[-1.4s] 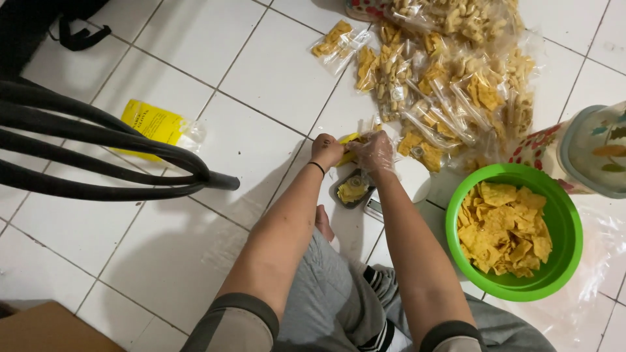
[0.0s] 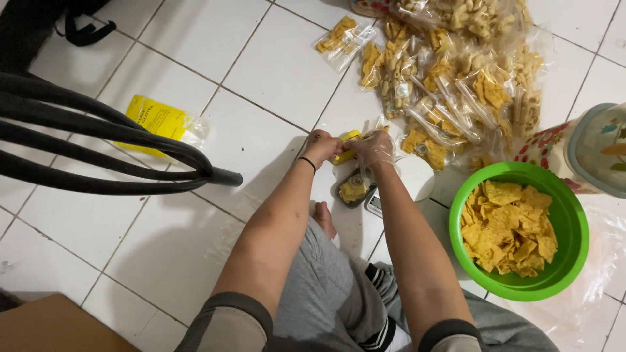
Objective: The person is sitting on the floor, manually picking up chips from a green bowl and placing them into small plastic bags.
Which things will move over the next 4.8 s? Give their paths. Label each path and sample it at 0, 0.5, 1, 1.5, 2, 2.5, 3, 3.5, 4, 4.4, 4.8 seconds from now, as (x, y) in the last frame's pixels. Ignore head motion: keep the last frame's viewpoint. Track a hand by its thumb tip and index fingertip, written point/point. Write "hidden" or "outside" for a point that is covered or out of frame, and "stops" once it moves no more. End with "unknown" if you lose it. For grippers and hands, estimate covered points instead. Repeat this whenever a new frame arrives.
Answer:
clear bag of chips with round label: (375, 147) (374, 147) (376, 141) (390, 123) (421, 198) (427, 233) (425, 237) (429, 244) (427, 254) (425, 252) (424, 249)
left hand: (338, 144)/(339, 148) (328, 155)/(329, 156) (326, 152)/(324, 153) (319, 131)/(325, 129) (397, 185)/(396, 169) (416, 228)/(405, 181) (415, 229)/(413, 198) (426, 233)/(407, 211) (433, 235)/(429, 228) (425, 223)/(422, 220) (427, 224)/(426, 218)
right hand: (344, 145)/(361, 144) (344, 144)/(362, 143) (344, 143)/(363, 141) (389, 127)/(386, 121) (437, 198)/(452, 194) (431, 234)/(442, 225) (427, 241)/(439, 232) (431, 242)/(450, 230) (436, 243)/(454, 234) (433, 239)/(441, 231) (433, 240)/(436, 230)

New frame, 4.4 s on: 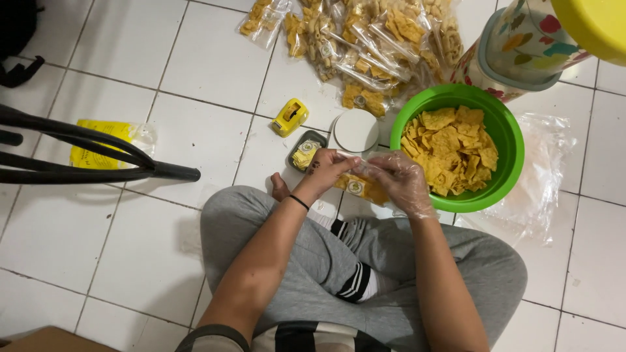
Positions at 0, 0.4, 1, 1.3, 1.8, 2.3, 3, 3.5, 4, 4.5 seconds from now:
clear bag of chips with round label: (361, 185) (359, 182) (361, 179) (357, 185) (349, 188) (389, 87) (387, 4) (382, 14) stops
left hand: (359, 162)/(358, 162) (362, 164)/(361, 160) (356, 167)/(361, 170) (354, 175)/(355, 182) (340, 168)/(341, 173) (337, 120)/(328, 104) (342, 123)/(336, 110) (344, 133)/(338, 125) (480, 202)/(482, 189) (523, 196)/(520, 187)
right hand: (365, 172)/(370, 163) (364, 173)/(364, 163) (362, 176)/(363, 172) (359, 187)/(359, 181) (359, 186)/(360, 179) (415, 90)/(412, 85) (373, 33)/(378, 27) (399, 93)/(407, 81) (502, 205)/(513, 193) (478, 195)/(485, 184)

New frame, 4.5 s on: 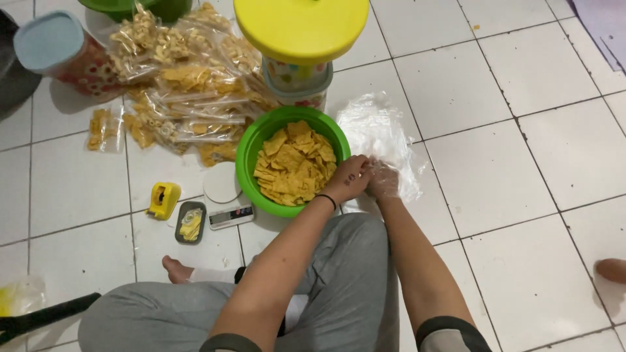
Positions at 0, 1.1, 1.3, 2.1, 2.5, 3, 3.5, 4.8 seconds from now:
small clear plastic bag: hidden (373, 176) (372, 179) (370, 178) (307, 166) (241, 230) (239, 223) (250, 273)
left hand: (370, 171)/(370, 163) (366, 176)/(367, 173) (367, 176)/(367, 173) (363, 160)/(372, 162) (300, 176)/(313, 170) (207, 227)/(210, 223) (208, 227)/(217, 227) (223, 251)/(219, 274)
right hand: (366, 178)/(369, 165) (368, 176)/(366, 175) (365, 168)/(377, 179) (354, 198)/(358, 193) (336, 200)/(352, 173) (276, 238)/(279, 234) (274, 236)/(276, 227) (248, 235)/(256, 234)

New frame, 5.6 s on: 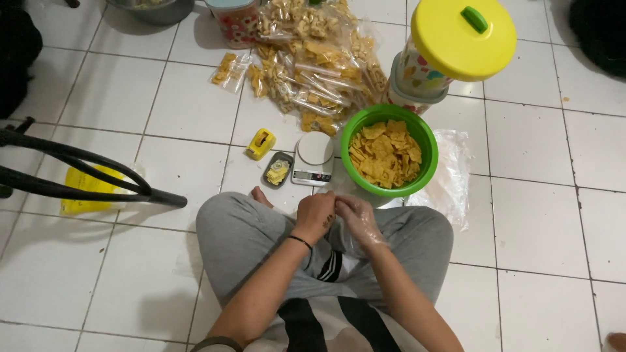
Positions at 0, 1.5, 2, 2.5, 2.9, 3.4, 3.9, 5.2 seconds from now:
small clear plastic bag: (339, 223) (339, 188) (336, 183) (325, 176) (327, 193) (327, 194) stops
left hand: (332, 203)/(327, 207) (333, 192)/(328, 202) (338, 193)/(329, 210) (312, 154)/(306, 158) (316, 177)/(318, 180) (314, 180)/(316, 184) (302, 177)/(305, 187) (309, 181)/(313, 185)
right hand: (336, 204)/(333, 201) (332, 176)/(328, 185) (337, 175)/(339, 173) (324, 168)/(312, 173) (324, 177)/(312, 184) (325, 180)/(319, 181) (318, 184)/(315, 181) (330, 196)/(325, 190)

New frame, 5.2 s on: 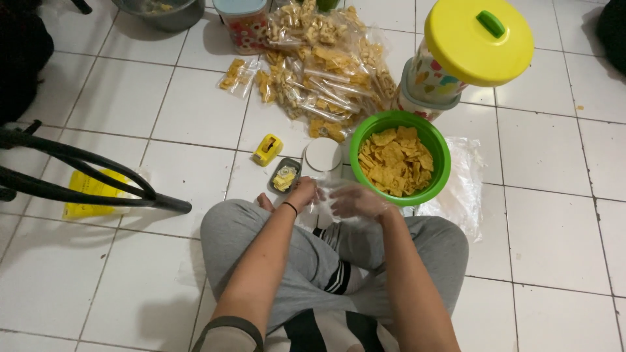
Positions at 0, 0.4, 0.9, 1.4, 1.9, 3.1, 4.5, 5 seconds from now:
small clear plastic bag: (337, 200) (334, 185) (337, 185) (333, 189) (335, 178) (326, 170) (329, 179) (327, 177)
handful of yellow chips: hidden hidden hidden hidden hidden (389, 139) (329, 162) (325, 167)
left hand: (315, 185)/(319, 189) (319, 184)/(324, 185) (317, 183)/(322, 187) (321, 182)/(327, 184) (317, 175)/(321, 173) (324, 180)/(323, 177) (314, 168)/(325, 168) (312, 160)/(325, 165)
right hand: (338, 200)/(332, 194) (345, 181)/(338, 180) (352, 196)/(354, 198) (344, 198)/(344, 197) (387, 158)/(389, 147) (381, 150)/(385, 139) (340, 182)/(329, 166) (334, 190)/(322, 166)

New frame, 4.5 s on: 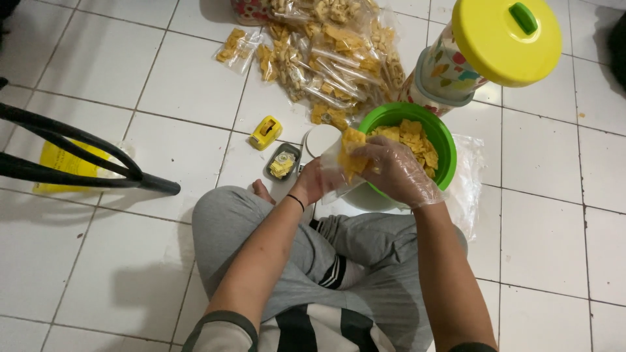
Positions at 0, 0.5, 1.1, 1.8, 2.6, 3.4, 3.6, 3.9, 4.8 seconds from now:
small clear plastic bag: (340, 168) (338, 166) (343, 164) (346, 161) (338, 143) (356, 151) (355, 147) (356, 155) (348, 140)
handful of yellow chips: (353, 153) (350, 158) (336, 168) (338, 165) (331, 149) (345, 161) (343, 154) (345, 160) (343, 153)
left hand: (326, 155)/(337, 156) (325, 147)/(337, 154) (327, 150)/(330, 153) (332, 163)/(331, 153) (322, 150)/(318, 140) (340, 168)/(335, 153) (339, 160)/(339, 157) (334, 154)/(334, 151) (313, 150)/(303, 150)
right hand: (362, 175)/(352, 157) (357, 183)/(347, 157) (352, 158)/(353, 139) (364, 163)/(360, 160) (370, 185)/(379, 172) (371, 155)/(376, 153) (359, 159)/(368, 149) (362, 170)/(366, 164) (366, 127)/(367, 128)

